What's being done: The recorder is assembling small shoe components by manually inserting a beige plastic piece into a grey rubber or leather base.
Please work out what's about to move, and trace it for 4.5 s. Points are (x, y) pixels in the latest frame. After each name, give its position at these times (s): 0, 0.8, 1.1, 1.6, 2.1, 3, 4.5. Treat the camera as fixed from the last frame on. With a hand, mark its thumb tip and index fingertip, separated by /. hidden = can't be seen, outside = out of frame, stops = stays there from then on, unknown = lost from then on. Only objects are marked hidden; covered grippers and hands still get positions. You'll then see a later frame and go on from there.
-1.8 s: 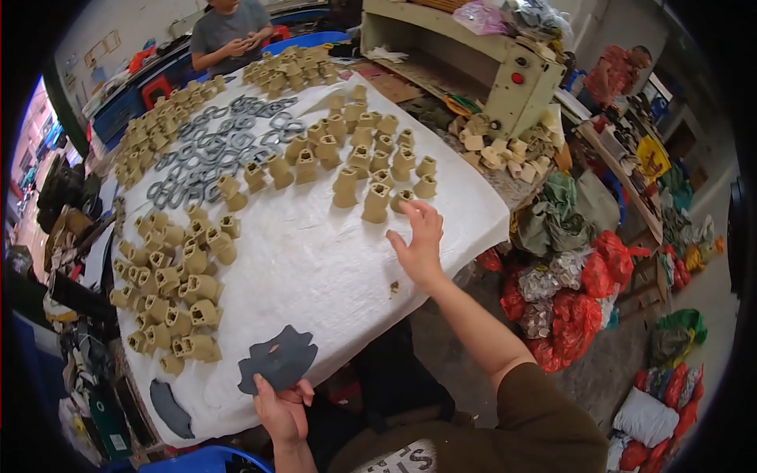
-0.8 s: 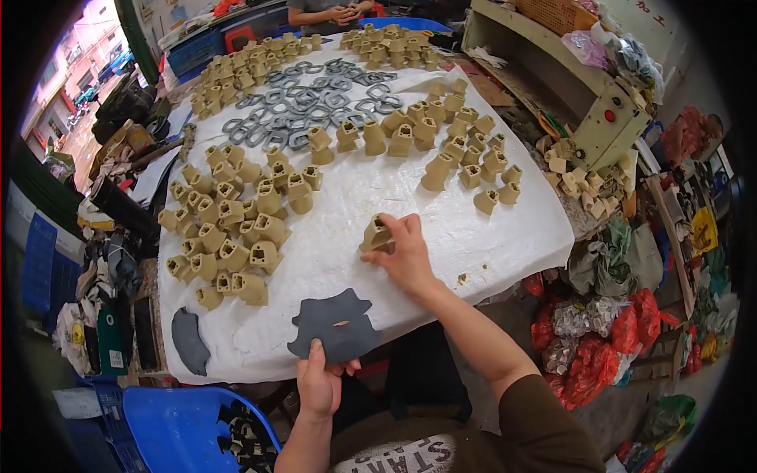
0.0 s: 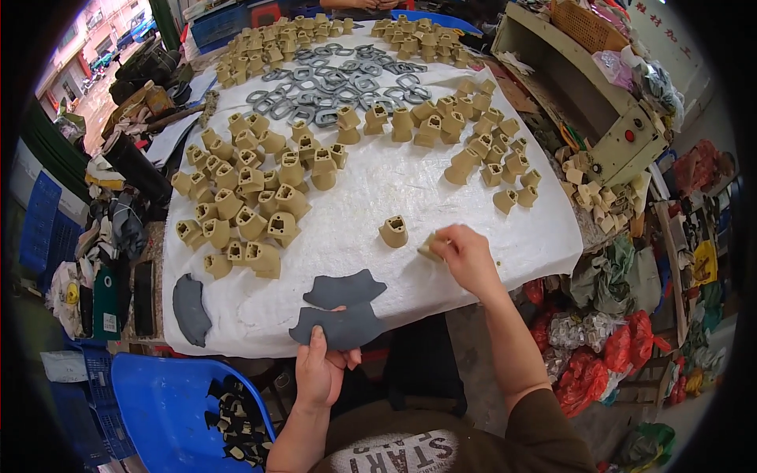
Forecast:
beige plastic heel block: (433, 247) (376, 349) (372, 352) (373, 340) (376, 336) (382, 359) (350, 350)
grey leather heel cover: (337, 326) (347, 330) (344, 337) (347, 337) (362, 331) (372, 356) (362, 335)
left hand: (313, 325)/(341, 311) (339, 335)/(358, 313) (344, 342)/(365, 318) (345, 346)/(360, 317) (353, 347)/(361, 324) (378, 366)/(399, 353) (361, 359)/(353, 335)
right hand: (437, 246)/(440, 233) (376, 372)/(387, 324) (373, 372)/(380, 336) (375, 359)/(377, 323) (384, 354)/(380, 326) (387, 381)/(379, 351) (383, 377)/(388, 326)

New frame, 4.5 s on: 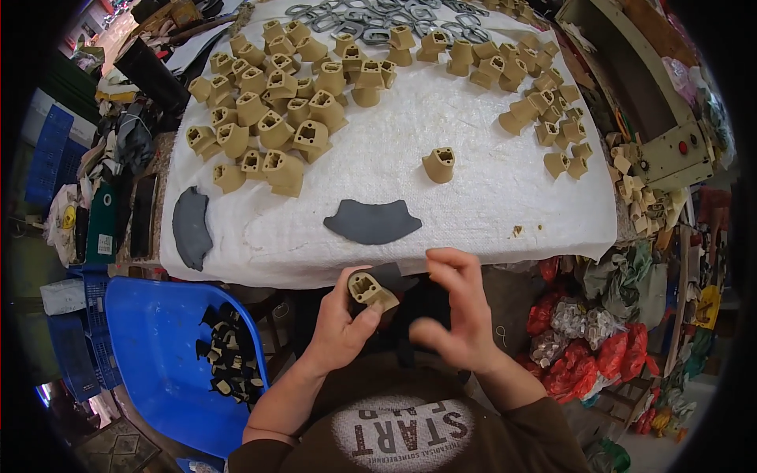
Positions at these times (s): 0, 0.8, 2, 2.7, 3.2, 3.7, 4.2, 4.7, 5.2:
beige plastic heel block: (371, 292) (376, 284) (400, 303) (396, 306) (409, 315) (407, 312) (412, 328) (372, 279) (399, 289)
grey leather heel cover: (386, 277) (387, 289) (397, 285) (407, 293) (407, 302) (399, 306) (402, 323) (372, 279) (388, 283)
left hand: (381, 305)/(375, 274) (389, 293)/(380, 270) (391, 298)/(400, 262) (388, 289)/(416, 302) (396, 309)/(408, 276) (400, 312)/(404, 287) (414, 336)/(422, 293) (393, 293)/(357, 239) (397, 302)/(395, 257)
right hand: (406, 331)/(423, 271) (398, 316)/(397, 279) (413, 288)/(402, 265) (406, 324)/(409, 310) (397, 341)/(391, 288) (408, 311)/(386, 290) (398, 303)/(405, 314) (406, 307)/(415, 255) (409, 296)/(395, 251)

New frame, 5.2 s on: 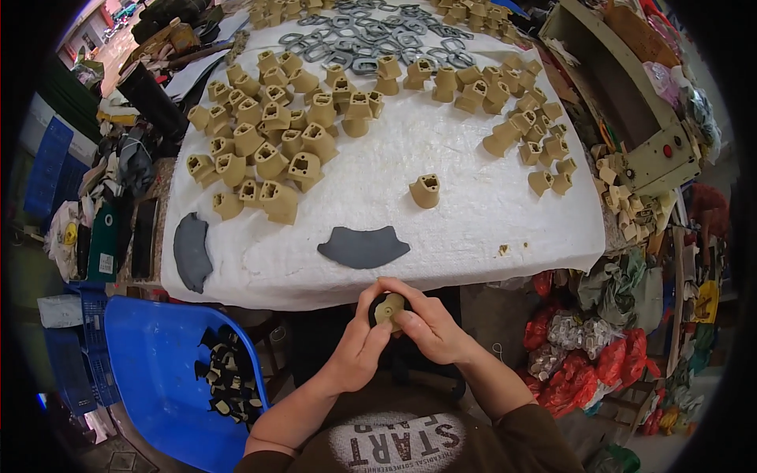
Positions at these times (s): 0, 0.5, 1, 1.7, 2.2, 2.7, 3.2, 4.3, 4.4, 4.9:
beige plastic heel block: (388, 311) (398, 332) (387, 322) (229, 349) (224, 341) hidden hidden hidden hidden hidden
beige plastic heel block: (425, 190) (425, 190) (425, 190) (425, 190) (425, 190) (425, 190) (425, 190) (453, 214) (460, 229) (388, 323)
grey leather heel cover: (377, 305) (390, 320) (387, 306) (228, 346) (225, 340) hidden hidden hidden hidden hidden
grey leather heel cover: (363, 247) (363, 247) (363, 247) (363, 247) (362, 245) (350, 244) (399, 213) (355, 280) (357, 283) (357, 297)
left hand: (386, 323)/(383, 281) (390, 337)/(400, 296) (374, 312)/(388, 292) (237, 347)/(223, 335) (238, 346)/(212, 334) (331, 295)/(335, 282) (357, 286)/(355, 255) (333, 282)/(354, 261) (336, 287)/(352, 263) (353, 306)/(379, 278)
right hand: (398, 317)/(383, 275) (404, 298)/(387, 302) (398, 310)/(372, 297) (397, 272)/(393, 259) (387, 257)/(384, 246) (372, 252)/(375, 250) (420, 232)/(419, 230) (449, 230)/(468, 194) (448, 242)/(465, 210) (385, 343)/(400, 304)

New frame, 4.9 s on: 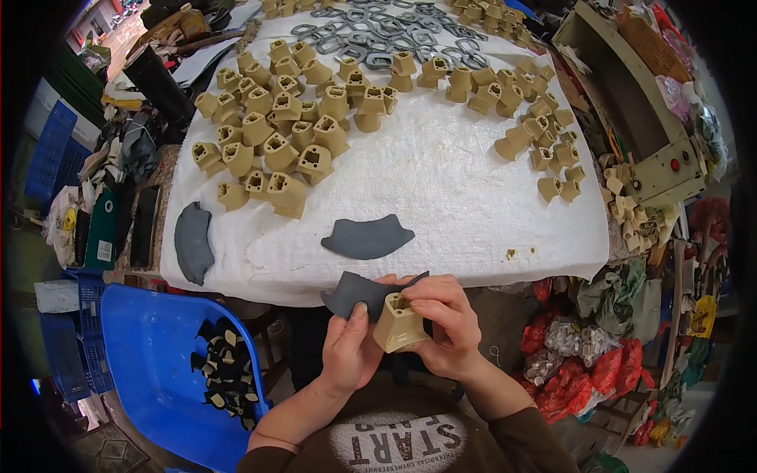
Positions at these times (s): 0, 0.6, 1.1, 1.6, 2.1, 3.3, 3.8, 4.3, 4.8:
beige plastic heel block: (399, 323) (402, 313) (402, 305) (405, 306) (402, 325) (405, 325) (395, 323) (398, 320) (398, 318)
grey leather heel cover: (365, 294) (365, 301) (381, 298) (387, 307) (387, 325) (383, 324) (377, 311) (412, 313) (409, 310)
left hand: (362, 304)/(388, 276) (367, 315)/(388, 282) (372, 307)/(388, 283) (376, 317)/(380, 277) (406, 338)/(422, 322) (351, 320)/(359, 295) (381, 316)/(392, 299) (394, 323)/(401, 300) (406, 333)/(398, 299)
right hand: (393, 344)/(413, 305) (396, 328)/(415, 293) (404, 322)/(408, 291) (405, 325)/(410, 295) (402, 352)/(403, 317) (396, 337)/(402, 308) (399, 342)/(403, 315) (431, 366)/(458, 295) (420, 317)/(418, 314)

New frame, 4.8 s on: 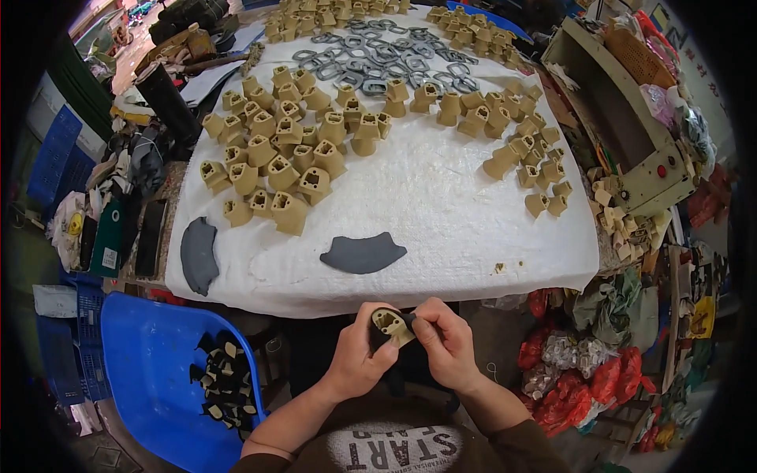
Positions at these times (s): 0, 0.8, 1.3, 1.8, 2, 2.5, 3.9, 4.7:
beige plastic heel block: (392, 326) (375, 321) (388, 333) (387, 328) (393, 328) (399, 340) (390, 331) (389, 311)
grey leather heel cover: (402, 319) (386, 320) (392, 318) (393, 312) (400, 316) (386, 339) (384, 321) (396, 305)
left hand: (399, 341)/(391, 310) (377, 326)/(378, 292) (385, 336)/(390, 295) (372, 309)/(410, 310) (380, 314)/(408, 321) (380, 339)/(405, 305) (386, 339)/(395, 312) (400, 336)/(386, 286)
right hand: (412, 326)/(411, 324) (414, 335)/(408, 298) (402, 347)/(386, 300) (398, 336)/(396, 324) (403, 338)/(403, 322) (391, 366)/(387, 320) (405, 325)/(377, 314) (392, 324)/(396, 285)

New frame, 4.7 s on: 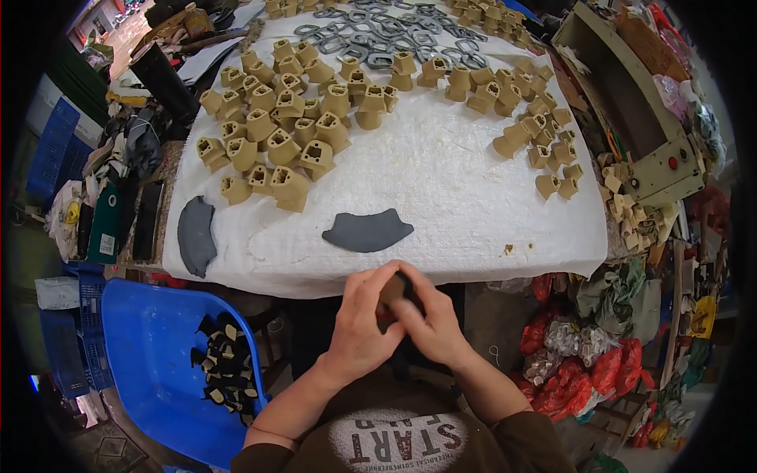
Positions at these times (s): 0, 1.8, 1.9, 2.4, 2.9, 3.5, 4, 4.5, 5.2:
beige plastic heel block: (393, 292) (349, 314) (305, 312) (229, 356) hidden hidden hidden hidden hidden
beige plastic heel block: (546, 184) (546, 184) (546, 184) (546, 184) (546, 184) (546, 184) (546, 184) (546, 184) (467, 227)
grey leather heel cover: (400, 286) (346, 300) (300, 300) (229, 354) hidden hidden hidden hidden hidden
grey leather heel cover: (368, 231) (368, 231) (368, 231) (368, 231) (361, 223) (362, 226) (424, 203) (365, 257) (368, 272)
left hand: (403, 318)/(390, 266) (337, 305)/(352, 288) (290, 306)/(299, 287) (241, 362)/(222, 350) (296, 294)/(295, 280) (366, 280)/(369, 255) (369, 284)/(369, 254) (352, 250)/(376, 238) (346, 267)/(373, 252)
right hand: (395, 305)/(400, 264) (407, 317)/(384, 293) (450, 393)/(405, 391) (594, 353)/(558, 386) (385, 225)/(387, 222) (387, 229)/(391, 229) (447, 219)/(443, 217) (546, 193)/(560, 177) (454, 242)/(469, 218)

